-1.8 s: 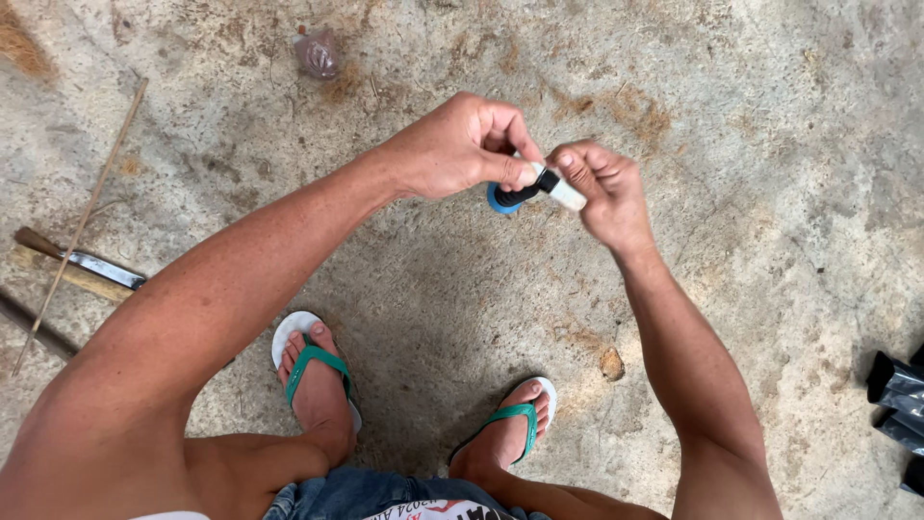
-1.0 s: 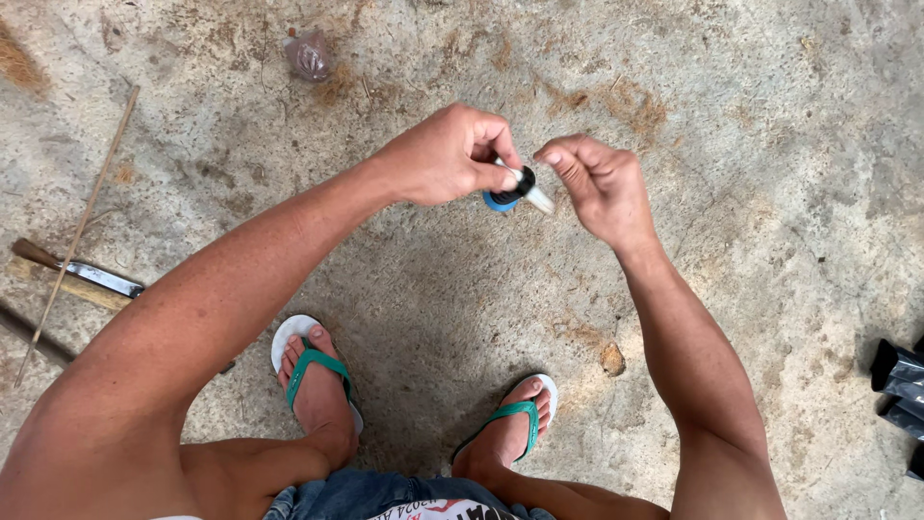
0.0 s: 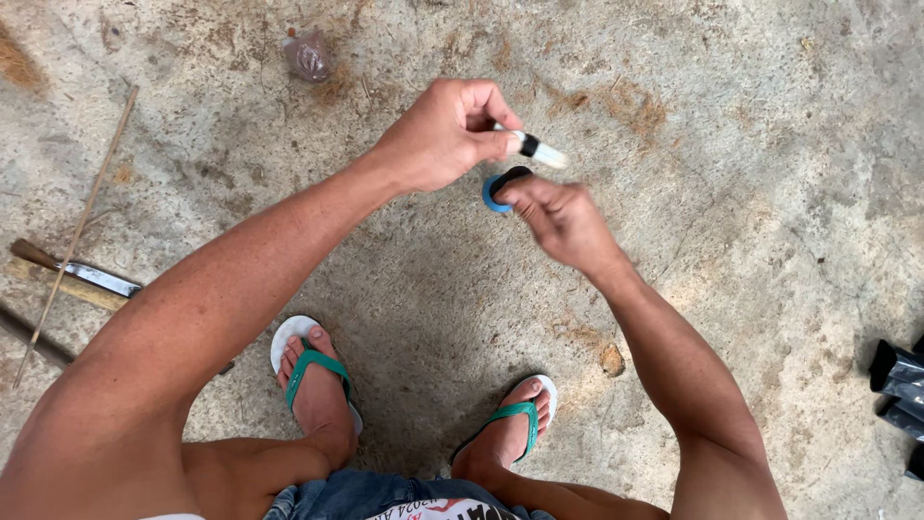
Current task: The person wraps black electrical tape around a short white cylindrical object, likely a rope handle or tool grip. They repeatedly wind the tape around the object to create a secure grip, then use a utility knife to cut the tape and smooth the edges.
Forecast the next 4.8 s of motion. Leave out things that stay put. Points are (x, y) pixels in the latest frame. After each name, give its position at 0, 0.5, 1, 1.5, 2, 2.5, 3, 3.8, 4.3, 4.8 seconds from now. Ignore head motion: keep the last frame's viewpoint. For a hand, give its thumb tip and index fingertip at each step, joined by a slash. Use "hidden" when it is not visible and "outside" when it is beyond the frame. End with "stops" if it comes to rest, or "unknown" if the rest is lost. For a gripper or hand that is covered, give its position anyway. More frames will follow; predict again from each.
short white stick with black wrapped band: (528, 146) (510, 154) (528, 181) (534, 176) (533, 150) (514, 151) (507, 160) (505, 164) (528, 186) (541, 155)
left hand: (513, 145)/(512, 139) (500, 156)/(496, 151) (509, 173)/(507, 165) (517, 171)/(518, 165) (512, 151)/(514, 145) (504, 152)/(502, 147) (497, 159)/(493, 155) (495, 164)/(492, 159) (508, 177)/(509, 172) (519, 155)/(523, 149)
right hand: (517, 194)/(506, 199) (527, 188)/(518, 192) (540, 164)/(531, 170) (531, 178)/(520, 184) (518, 190)/(510, 193) (506, 206)/(499, 210) (520, 184)/(508, 195) (524, 184)/(514, 192) (546, 160)/(537, 166) (526, 178)/(520, 183)

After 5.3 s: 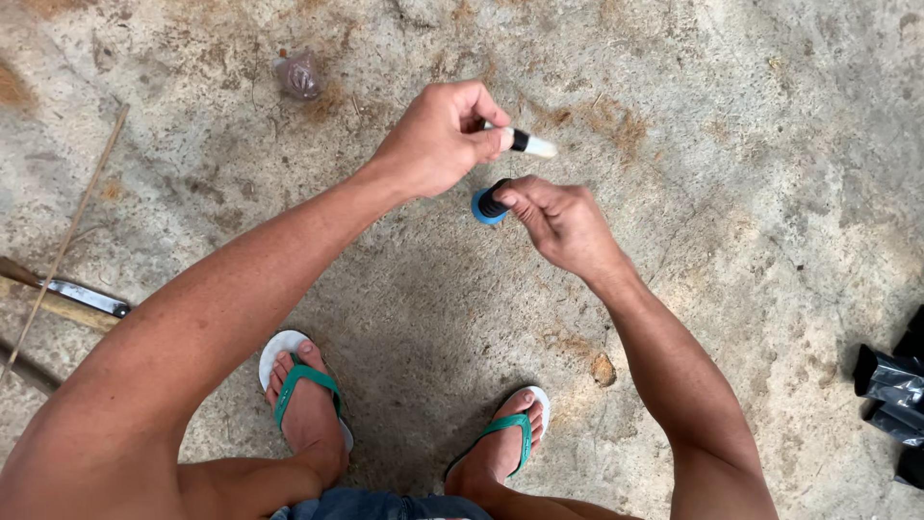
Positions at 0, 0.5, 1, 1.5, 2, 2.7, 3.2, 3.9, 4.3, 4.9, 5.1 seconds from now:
short white stick with black wrapped band: (520, 140) (513, 155) (529, 187) (533, 156) (512, 153) (531, 155) (504, 164) (511, 154) (504, 170) (524, 165) (494, 171)
left hand: (505, 141)/(505, 135) (503, 156)/(502, 153) (509, 180)/(507, 174) (512, 154)/(512, 148) (502, 155)/(500, 150) (515, 151)/(516, 144) (494, 167)/(490, 163) (501, 157)/(499, 150) (497, 172)/(492, 168) (507, 165)/(508, 159) (481, 171)/(478, 166)
right hand: (512, 199)/(504, 201) (540, 176)/(527, 183) (551, 158)/(540, 164) (523, 183)/(515, 189) (513, 198)/(506, 203) (519, 193)/(509, 198) (516, 198)/(507, 207) (517, 199)/(510, 205) (524, 184)/(515, 192) (525, 170)/(513, 175) (507, 187)/(497, 192)

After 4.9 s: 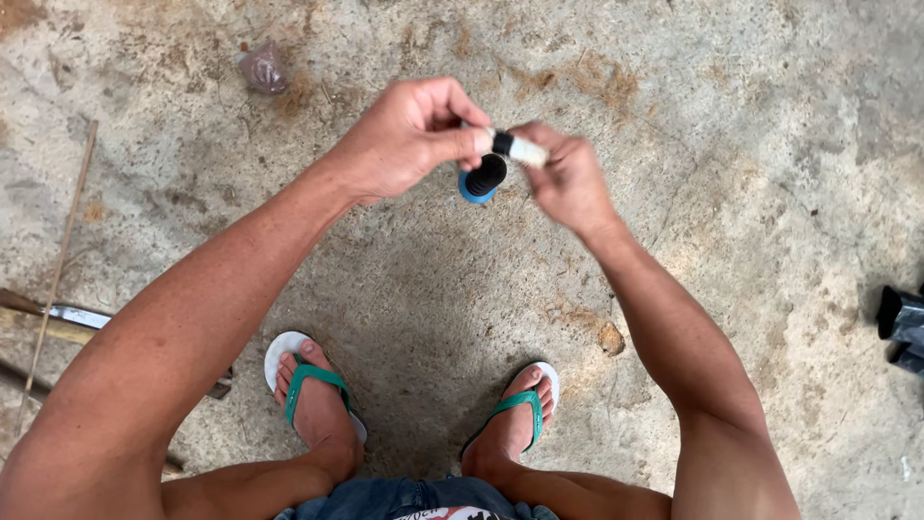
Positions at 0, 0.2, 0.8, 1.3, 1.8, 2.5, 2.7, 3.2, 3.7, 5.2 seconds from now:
short white stick with black wrapped band: (502, 143) (474, 152) (496, 132) (483, 136) (489, 166) (480, 141) (500, 164) (503, 134) (480, 137) (504, 146)
left hand: (484, 145)/(485, 138) (461, 152)/(457, 148) (473, 131)/(476, 124) (469, 136)/(467, 133) (472, 157)/(467, 152) (467, 144)/(465, 139) (480, 158)/(479, 153) (484, 135)/(484, 128) (471, 138)/(469, 131) (485, 142)/(485, 134)
right hand: (506, 147)/(495, 154) (490, 167)/(480, 173) (501, 163)/(492, 169) (481, 186)/(474, 192) (508, 149)/(497, 158) (487, 190)/(482, 195) (516, 147)/(507, 153) (499, 171)/(492, 175) (490, 179)/(486, 185) (509, 152)/(501, 163)

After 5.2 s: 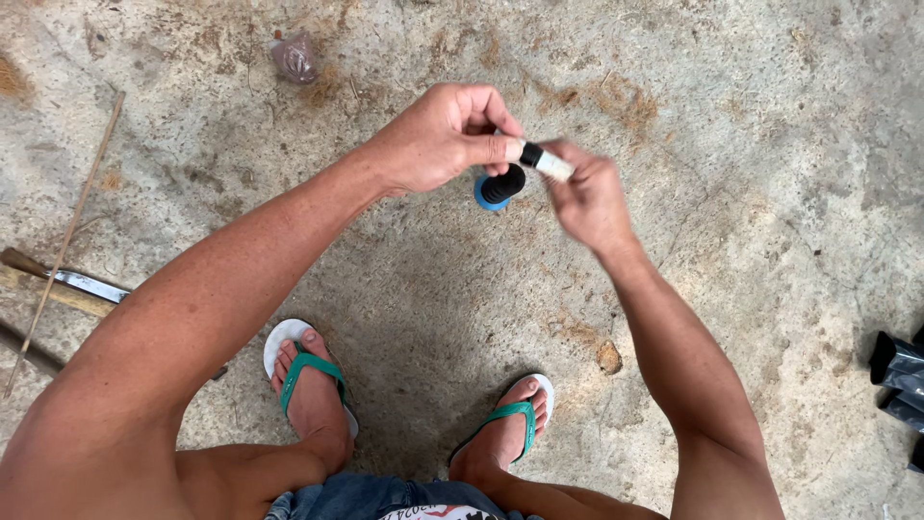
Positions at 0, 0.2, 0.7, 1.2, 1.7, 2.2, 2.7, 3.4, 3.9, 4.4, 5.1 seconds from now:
short white stick with black wrapped band: (530, 155) (514, 134) (505, 149) (504, 158) (516, 174) (528, 161) (527, 144) (517, 174) (522, 165) (522, 155) (516, 176)
left hand: (512, 149)/(512, 141) (499, 135)/(496, 126) (494, 151)/(489, 145) (494, 156)/(491, 152) (502, 163)/(501, 157) (507, 156)/(508, 151) (508, 143)/(508, 137) (501, 161)/(500, 154) (502, 160)/(503, 154) (503, 149)/(504, 143) (499, 167)/(499, 161)
right hand: (532, 160)/(522, 171) (500, 193)/(495, 199) (509, 191)/(501, 198) (533, 169)/(522, 178) (543, 155)/(532, 166) (532, 163)/(520, 172) (523, 176)/(514, 181) (535, 156)/(524, 165) (529, 162)/(521, 171) (514, 184)/(507, 187) (535, 154)/(526, 162)

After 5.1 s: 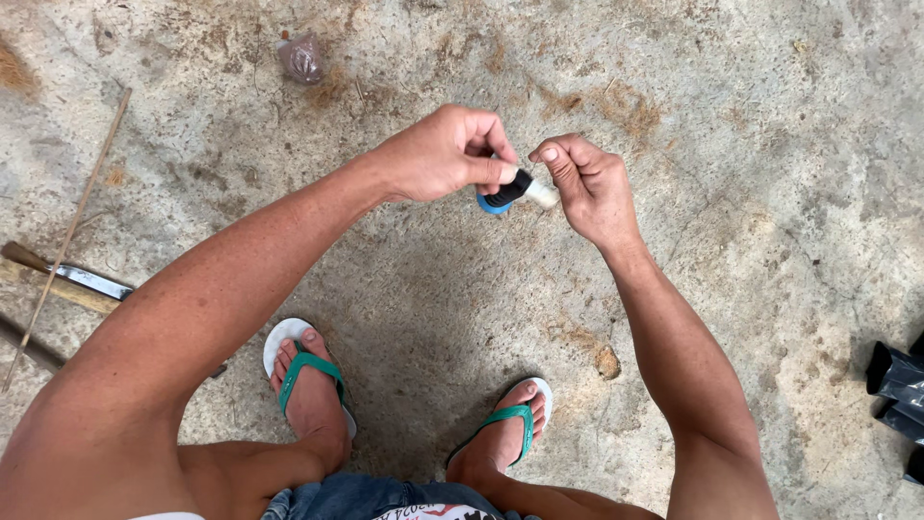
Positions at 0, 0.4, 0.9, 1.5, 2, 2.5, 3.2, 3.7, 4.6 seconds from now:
short white stick with black wrapped band: (521, 181) (517, 184) (528, 170) (523, 138) (504, 158) (508, 161) (538, 96) (532, 114) (521, 141)
left hand: (505, 172)/(505, 166) (502, 174)/(503, 169) (510, 164)/(510, 158) (506, 139)/(505, 136) (492, 158)/(489, 155) (495, 155)/(493, 152) (519, 100)/(521, 89) (510, 123)/(513, 100) (503, 149)/(507, 133)
right hand: (541, 159)/(531, 167) (532, 165)/(523, 172) (534, 164)/(524, 170) (508, 194)/(499, 201) (519, 188)/(511, 196) (532, 167)/(521, 169) (516, 157)/(505, 155) (514, 168)/(502, 167) (519, 171)/(508, 170)

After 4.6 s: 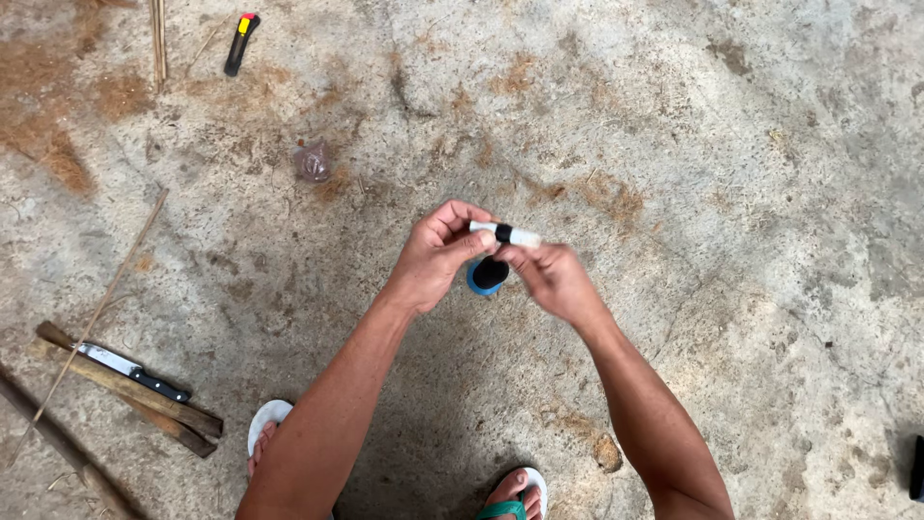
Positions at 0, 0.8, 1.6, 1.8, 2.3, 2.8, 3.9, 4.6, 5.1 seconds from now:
short white stick with black wrapped band: (502, 233) (514, 248) (499, 233) (489, 225) (485, 223) (493, 232) (505, 263) (495, 244) (490, 248)
left hand: (488, 240)/(490, 227) (494, 248)/(499, 238) (481, 236)/(482, 224) (478, 232)/(478, 223) (474, 231)/(475, 222) (478, 240)/(480, 231) (490, 264)/(493, 256) (483, 251)/(483, 241) (482, 254)/(483, 247)
right hand: (505, 258)/(497, 257) (534, 226)/(525, 227) (510, 247)/(502, 245) (495, 262)/(491, 257) (495, 265)/(489, 261) (501, 269)/(495, 265) (517, 249)/(509, 250) (501, 278)/(495, 276) (500, 280)/(493, 278)

